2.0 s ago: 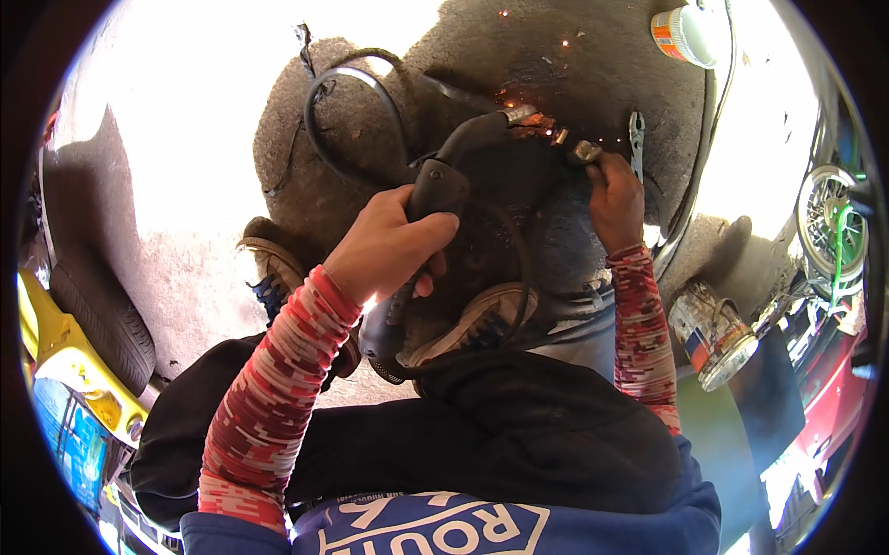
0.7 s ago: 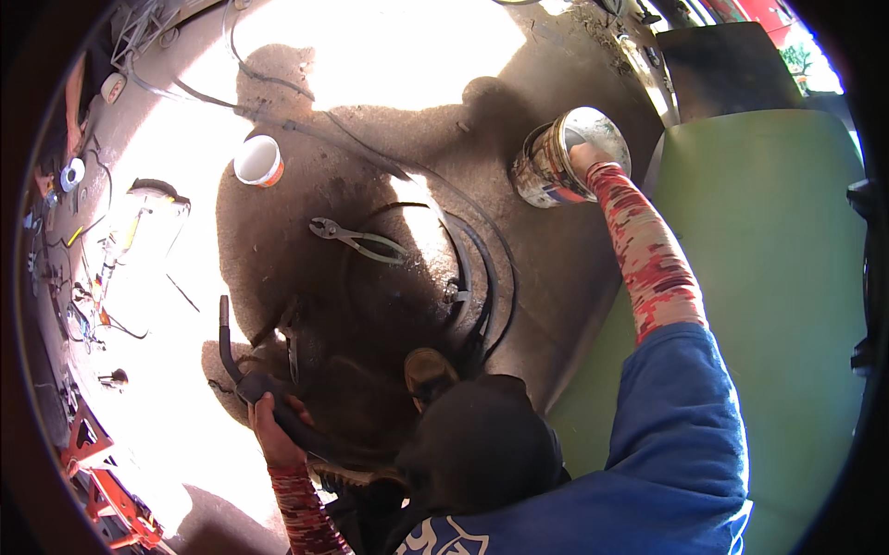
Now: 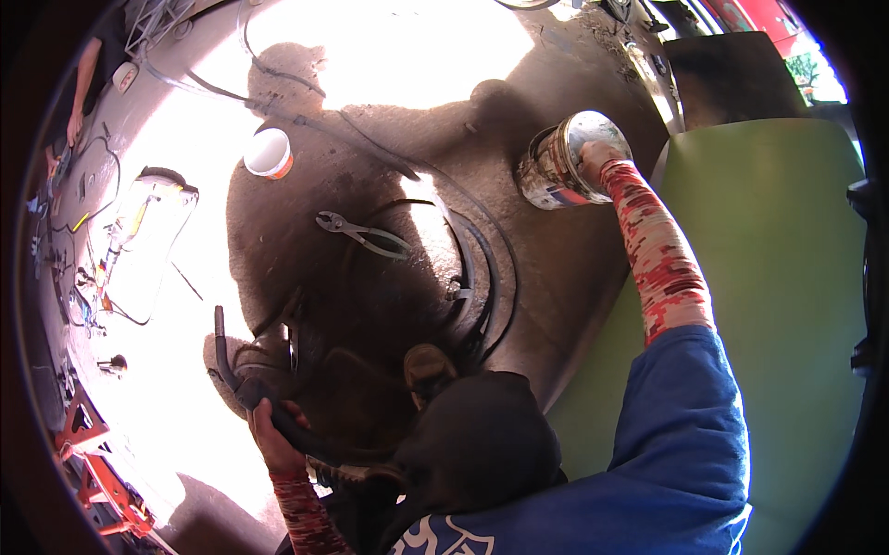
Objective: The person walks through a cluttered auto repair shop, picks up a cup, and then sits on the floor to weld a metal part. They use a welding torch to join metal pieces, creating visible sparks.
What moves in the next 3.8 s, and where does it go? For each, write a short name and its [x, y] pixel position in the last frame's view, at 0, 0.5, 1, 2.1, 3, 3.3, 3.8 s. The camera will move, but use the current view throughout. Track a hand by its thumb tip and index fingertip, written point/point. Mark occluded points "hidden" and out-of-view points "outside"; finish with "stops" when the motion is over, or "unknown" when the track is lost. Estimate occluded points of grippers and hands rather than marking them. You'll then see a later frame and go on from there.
black MIG welding torch: [254, 395] [250, 399] [250, 408] [254, 403] [264, 414] stops
small metal latch bracket: hidden [611, 150] hidden [596, 141] [424, 178] [454, 175] [409, 196]
left hand: [259, 398]/[274, 398] [256, 402]/[274, 405] [255, 411]/[274, 412] [259, 401]/[271, 400] [276, 411]/[282, 407] stops
right hand: [584, 164]/[587, 159] [629, 154]/[626, 151] [579, 165]/[582, 164] [601, 161]/[590, 160] [446, 196]/[416, 200] [466, 195]/[425, 200] [429, 205]/[393, 206]

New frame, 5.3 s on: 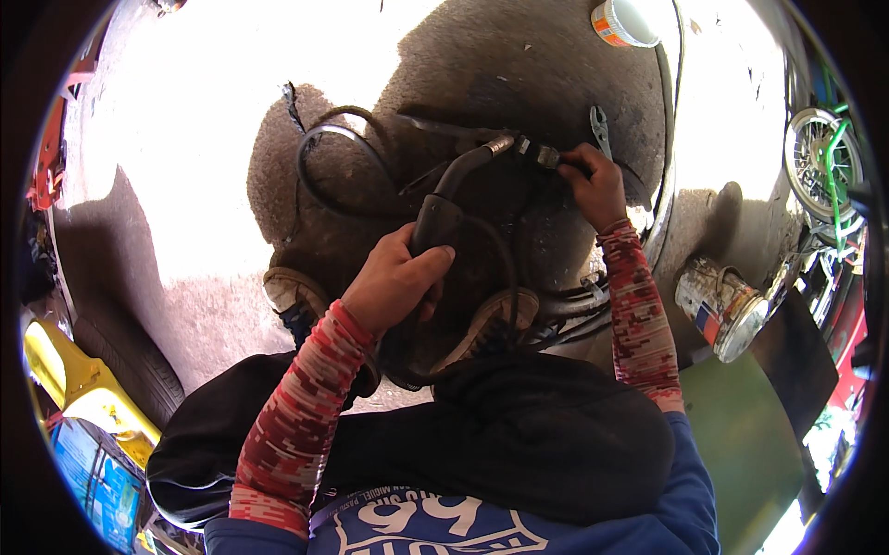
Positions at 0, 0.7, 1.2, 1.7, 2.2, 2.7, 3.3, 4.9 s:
black MIG welding torch: [436, 222] [436, 219] [438, 220] [437, 219] [437, 220] [430, 216] [387, 195] [295, 201]
small metal latch bracket: [542, 154] [542, 156] [541, 156] [544, 155] [545, 156] [539, 154] [603, 167] hidden
left hand: [449, 250]/[446, 251] [448, 241]/[454, 243] [450, 243]/[454, 247] [452, 244]/[452, 249] [449, 245]/[451, 249] [442, 242]/[448, 236] [401, 215]/[415, 207] [315, 205]/[320, 223]
right hand: [564, 168]/[566, 156] [565, 168]/[567, 159] [562, 169]/[565, 157] [560, 165]/[564, 157] [561, 166]/[565, 155] [563, 166]/[565, 155] [614, 192]/[622, 175] [718, 310]/[722, 309]

